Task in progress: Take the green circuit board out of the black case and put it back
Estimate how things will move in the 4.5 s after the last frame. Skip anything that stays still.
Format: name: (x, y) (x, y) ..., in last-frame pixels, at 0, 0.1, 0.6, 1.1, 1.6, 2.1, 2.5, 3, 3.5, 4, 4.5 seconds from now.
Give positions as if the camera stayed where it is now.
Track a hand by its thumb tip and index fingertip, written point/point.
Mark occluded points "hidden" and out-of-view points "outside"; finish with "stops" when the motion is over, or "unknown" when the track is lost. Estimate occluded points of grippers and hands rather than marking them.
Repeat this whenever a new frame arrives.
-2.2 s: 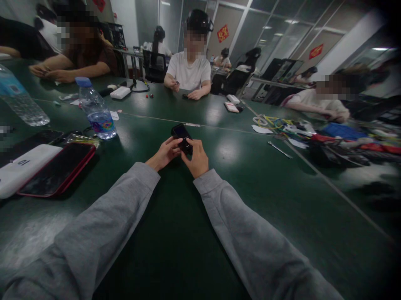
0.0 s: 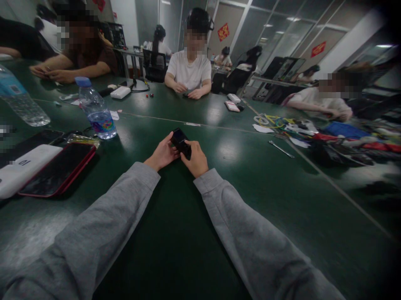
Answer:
black plastic case: (181, 142) (182, 142) (203, 136) (196, 142) (195, 142) (201, 136) (189, 135) (183, 138) (182, 143) (181, 140) (181, 139)
right hand: (183, 154)/(184, 142) (183, 153)/(185, 142) (202, 143)/(208, 134) (197, 149)/(199, 139) (196, 149)/(199, 139) (201, 143)/(206, 134) (191, 145)/(196, 132) (186, 148)/(189, 137) (183, 153)/(185, 144) stops

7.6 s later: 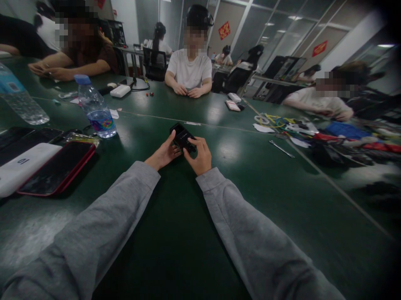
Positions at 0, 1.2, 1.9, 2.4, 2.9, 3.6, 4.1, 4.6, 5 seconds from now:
black plastic case: (184, 137) (199, 138) (196, 141) stops
left hand: (175, 130)/(181, 138) (170, 129)/(181, 137) (170, 129)/(181, 137) (176, 134)/(183, 139) (178, 136)/(183, 139) (181, 140)/(183, 140) stops
right hand: (186, 149)/(188, 141) (198, 144)/(204, 139) (197, 148)/(200, 141) stops

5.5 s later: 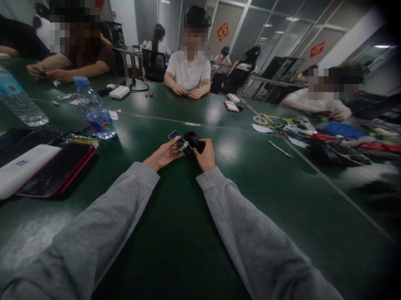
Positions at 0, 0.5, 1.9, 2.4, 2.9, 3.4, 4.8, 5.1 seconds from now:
black plastic case: (195, 142) (195, 142) (183, 139) stops
left hand: (178, 138)/(182, 140) (178, 138)/(182, 140) (171, 133)/(181, 140) (171, 131)/(181, 139) (170, 130)/(180, 138) (171, 131)/(179, 138) (184, 144)/(180, 135) (183, 145)/(180, 134)
right hand: (195, 149)/(199, 142) (195, 149)/(199, 142) (186, 149)/(190, 140) (185, 149)/(188, 141) stops

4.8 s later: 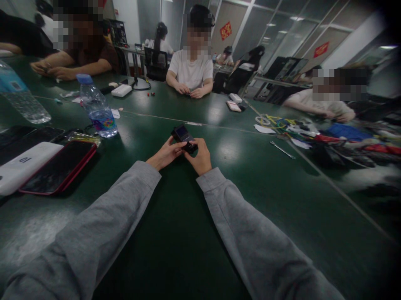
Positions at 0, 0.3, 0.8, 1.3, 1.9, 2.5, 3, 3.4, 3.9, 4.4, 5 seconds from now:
black plastic case: (184, 139) (184, 139) (184, 138) (184, 138) (184, 139) (184, 139) (183, 140) (184, 141) (186, 140) (205, 133) (197, 136)
left hand: (186, 144)/(182, 134) (186, 144)/(183, 133) (185, 144)/(182, 133) (185, 144)/(182, 132) (185, 144)/(183, 133) (185, 144)/(183, 132) (185, 145)/(183, 134) (181, 139)/(182, 138) (177, 131)/(183, 138) stops
right hand: (186, 151)/(190, 144) (186, 151)/(190, 143) (186, 151)/(189, 144) (186, 151)/(189, 144) (186, 151)/(188, 144) (185, 152)/(188, 145) (186, 152)/(188, 145) (186, 152)/(188, 145) (188, 149)/(191, 141) (202, 142)/(211, 135) (198, 144)/(203, 138)

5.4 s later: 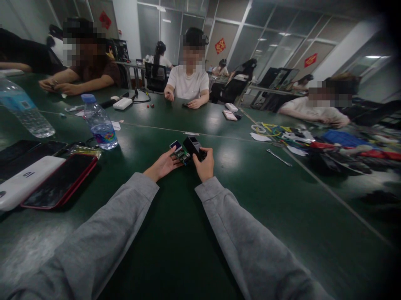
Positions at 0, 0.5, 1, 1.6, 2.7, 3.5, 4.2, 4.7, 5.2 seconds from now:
black plastic case: (194, 148) (193, 148) (193, 149) (183, 148) (183, 152) stops
left hand: (176, 147)/(181, 151) (179, 150)/(180, 150) (179, 150)/(181, 150) (165, 141)/(179, 150) (174, 143)/(180, 150) (182, 155)/(179, 147) stops
right hand: (194, 154)/(200, 150) (193, 154)/(199, 149) (193, 154)/(199, 150) (186, 157)/(189, 150) (183, 160)/(187, 153) stops

